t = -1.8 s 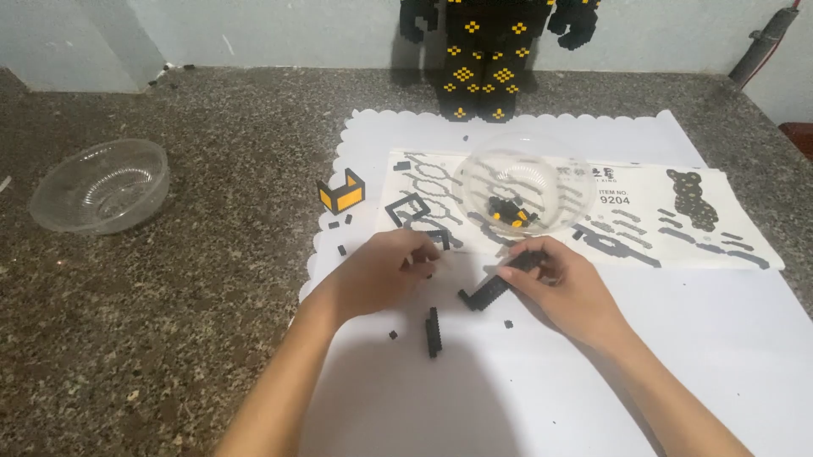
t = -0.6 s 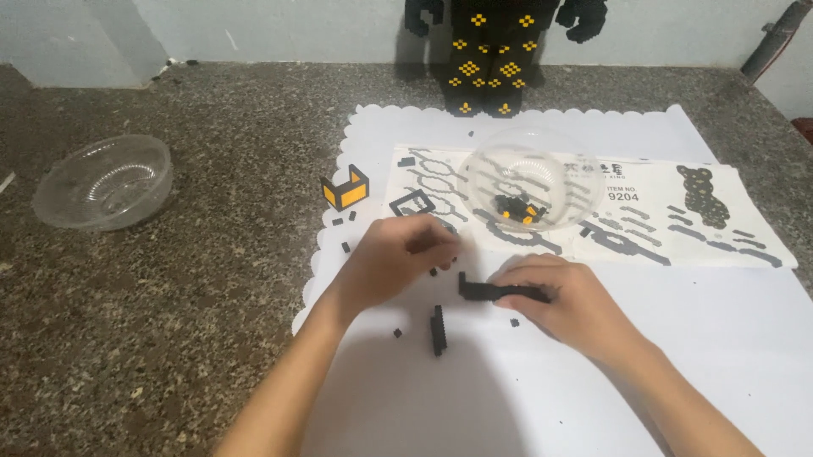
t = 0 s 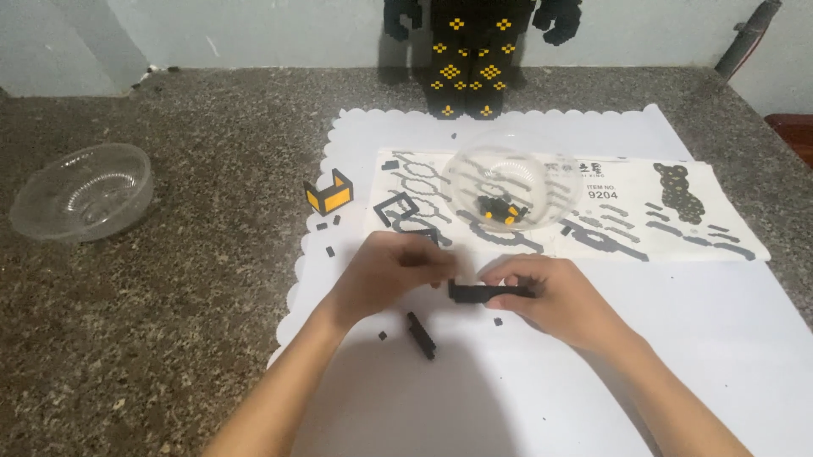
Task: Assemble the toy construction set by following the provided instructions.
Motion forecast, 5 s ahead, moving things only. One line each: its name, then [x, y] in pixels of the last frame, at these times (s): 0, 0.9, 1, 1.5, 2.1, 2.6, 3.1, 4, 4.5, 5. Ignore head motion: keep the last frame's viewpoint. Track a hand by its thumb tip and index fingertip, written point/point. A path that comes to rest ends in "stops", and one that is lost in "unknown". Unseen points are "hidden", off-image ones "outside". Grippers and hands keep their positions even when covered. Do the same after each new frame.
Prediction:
long black T-shaped brick assembly: [489, 293] [491, 293] [493, 295] [508, 276] [559, 257] [545, 270] [519, 288] [512, 297] stops
small white plastic hammer: [453, 267] [451, 265] [450, 262] [437, 244] [452, 267] hidden hidden hidden hidden hidden
left hand: [450, 274]/[453, 266] [441, 278]/[442, 269] [440, 272]/[439, 266] [434, 248]/[435, 241] [453, 276]/[450, 269] [477, 287]/[474, 260] [476, 282]/[480, 274] [483, 269]/[484, 266] stops
right hand: [489, 300]/[480, 282] [490, 301]/[485, 283] [490, 304]/[485, 286] [506, 286]/[492, 266] [553, 271]/[532, 255] [512, 280]/[513, 271] [495, 303]/[493, 277] [513, 284]/[493, 277] stops

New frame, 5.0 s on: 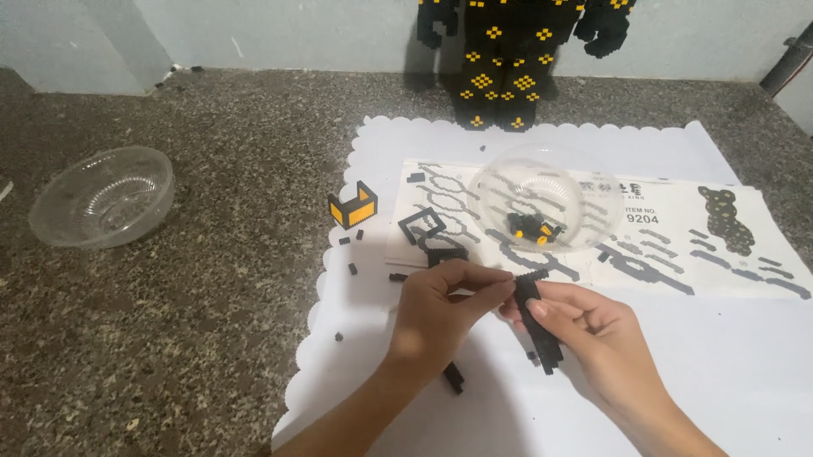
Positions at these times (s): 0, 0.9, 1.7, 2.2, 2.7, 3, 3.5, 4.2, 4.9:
long black T-shaped brick assembly: [537, 321] [534, 329] [536, 333] [535, 297] [527, 306] [525, 311] [526, 311] [527, 299] [564, 302]
small white plastic hammer: hidden hidden hidden [477, 272] [474, 273] [500, 282] [503, 278] [471, 272] [400, 261]
left hand: [511, 289]/[512, 287] [505, 293]/[506, 284] [507, 298]/[515, 287] [464, 274]/[470, 266] [458, 271]/[459, 267] [494, 286]/[499, 278] [495, 287]/[499, 282] [459, 279]/[463, 271] [526, 383]/[529, 360]
right hand: [536, 307]/[512, 295] [531, 311]/[504, 299] [532, 319]/[508, 308] [539, 294]/[528, 288] [528, 321]/[515, 301] [526, 325]/[520, 298] [529, 324]/[523, 302] [531, 312]/[522, 281] [562, 294]/[555, 251]

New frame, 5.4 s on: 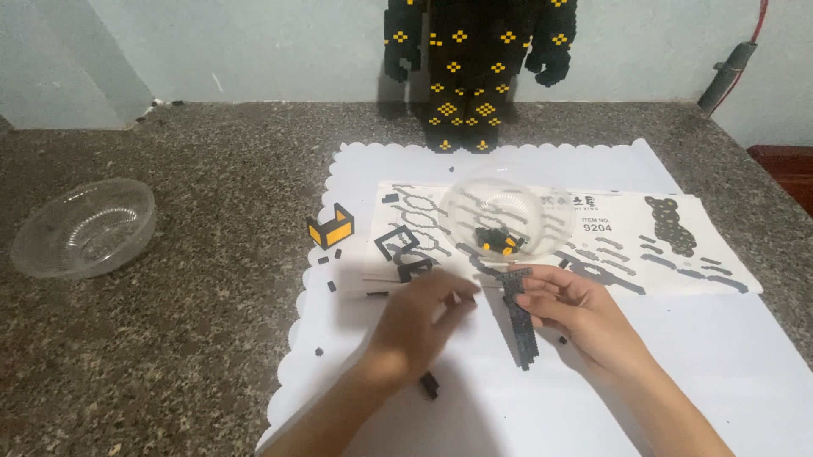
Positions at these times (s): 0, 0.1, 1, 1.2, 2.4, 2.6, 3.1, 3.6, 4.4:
long black T-shaped brick assembly: [521, 319] [516, 322] [497, 334] [497, 336] [496, 336] [496, 337] [494, 337] [490, 337] [497, 346]
right hand: [522, 306]/[512, 273] [520, 306]/[506, 283] [503, 309]/[490, 309] [504, 308]/[491, 308] [507, 308]/[498, 309] [507, 306]/[504, 313] [506, 310]/[504, 314] [505, 314]/[508, 323] [507, 319]/[501, 324]

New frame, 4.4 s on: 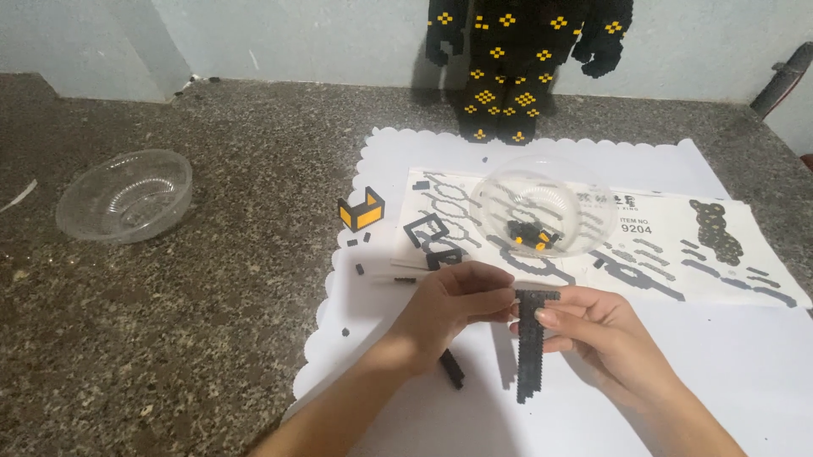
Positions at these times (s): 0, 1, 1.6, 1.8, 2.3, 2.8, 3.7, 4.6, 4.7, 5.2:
long black T-shaped brick assembly: [530, 343] [527, 341] [520, 322] [529, 291] [556, 275] [552, 270] [544, 274] [560, 260] [560, 263] [582, 247]
small white plastic hammer: [406, 265] [406, 265] [406, 265] [406, 265] [406, 265] [406, 265] [487, 265] [408, 246] stops
left hand: [509, 296]/[509, 285] [508, 297]/[507, 287] [498, 283]/[485, 277] [497, 284]/[501, 265] [527, 320]/[523, 304] [527, 318]/[521, 299] [479, 253]/[480, 256] [433, 258]/[446, 259] [429, 262]/[443, 262] [438, 290]/[446, 285]
right hand: [541, 317]/[534, 321] [536, 316]/[530, 316] [520, 330]/[506, 313] [542, 304]/[530, 279] [560, 281]/[549, 266] [550, 287]/[538, 275] [548, 292]/[538, 278] [561, 274]/[547, 267] [560, 274]/[545, 268] [582, 260]/[569, 242]

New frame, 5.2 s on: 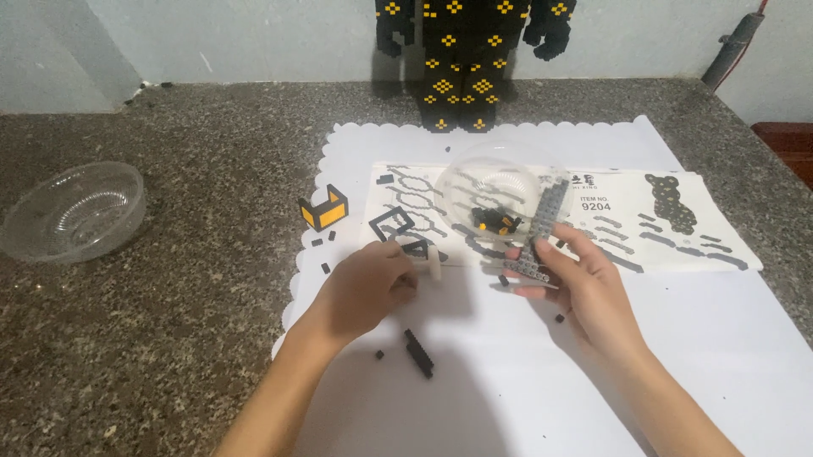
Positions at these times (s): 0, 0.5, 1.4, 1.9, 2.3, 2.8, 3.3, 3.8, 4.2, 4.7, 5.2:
long black T-shaped brick assembly: [541, 232] [522, 240] [520, 244] [519, 244] [519, 245] [525, 247] [530, 252] [531, 262] stops
left hand: [405, 287]/[413, 281] [461, 274]/[467, 267] [480, 284]/[483, 273] [484, 287]/[488, 271] [480, 281]/[486, 267] [479, 274]/[485, 258] [470, 275]/[477, 260] [469, 271]/[475, 255] [466, 273]/[469, 260] [470, 271]/[470, 260] [471, 270]/[473, 255]
right hand: [541, 245]/[530, 228] [510, 272]/[508, 232] [509, 275]/[506, 236] [511, 275]/[506, 237] [513, 275]/[508, 237] [507, 273]/[497, 251] [505, 275]/[512, 264] [497, 282]/[503, 284] [497, 282]/[542, 322] [501, 281]/[514, 310] [496, 281]/[523, 319]

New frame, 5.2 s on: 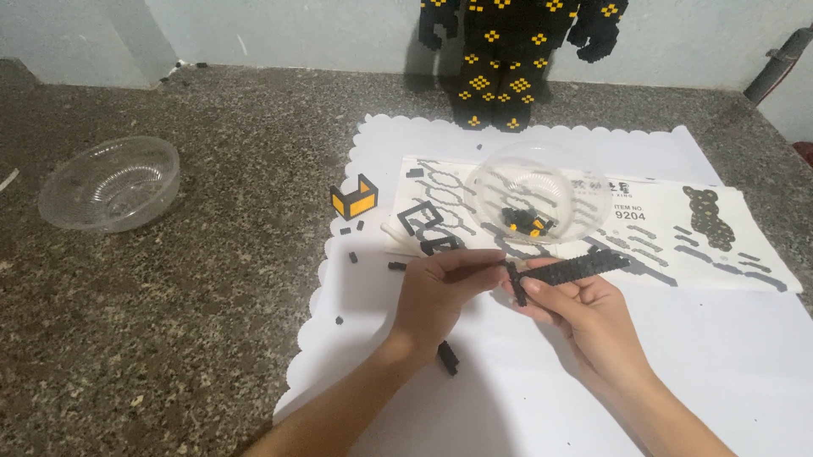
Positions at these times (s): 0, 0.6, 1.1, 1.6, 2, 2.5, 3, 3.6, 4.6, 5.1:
long black T-shaped brick assembly: [567, 270] [566, 270] [567, 272] [568, 279] [562, 277] [532, 278] [523, 289] [506, 308] stops
small white plastic hammer: [395, 237] [395, 237] [395, 237] [395, 237] [395, 237] [395, 237] [447, 250] [462, 251] [434, 246] [444, 251]
left hand: [501, 272]/[504, 257] [498, 274]/[502, 259] [499, 273]/[505, 265] [501, 278]/[503, 265] [497, 276]/[506, 266] [479, 285]/[481, 267] [451, 262]/[448, 260] [460, 263]/[461, 262] [439, 239]/[434, 253] [446, 250]/[452, 249]
right hand: [525, 285]/[552, 326] [527, 286]/[531, 314] [527, 288]/[533, 322] [526, 295]/[516, 300] [523, 294]/[517, 267] [545, 270]/[543, 252] [528, 280]/[561, 275] [533, 311]/[527, 297] [536, 293]/[529, 276] [515, 298]/[515, 268]

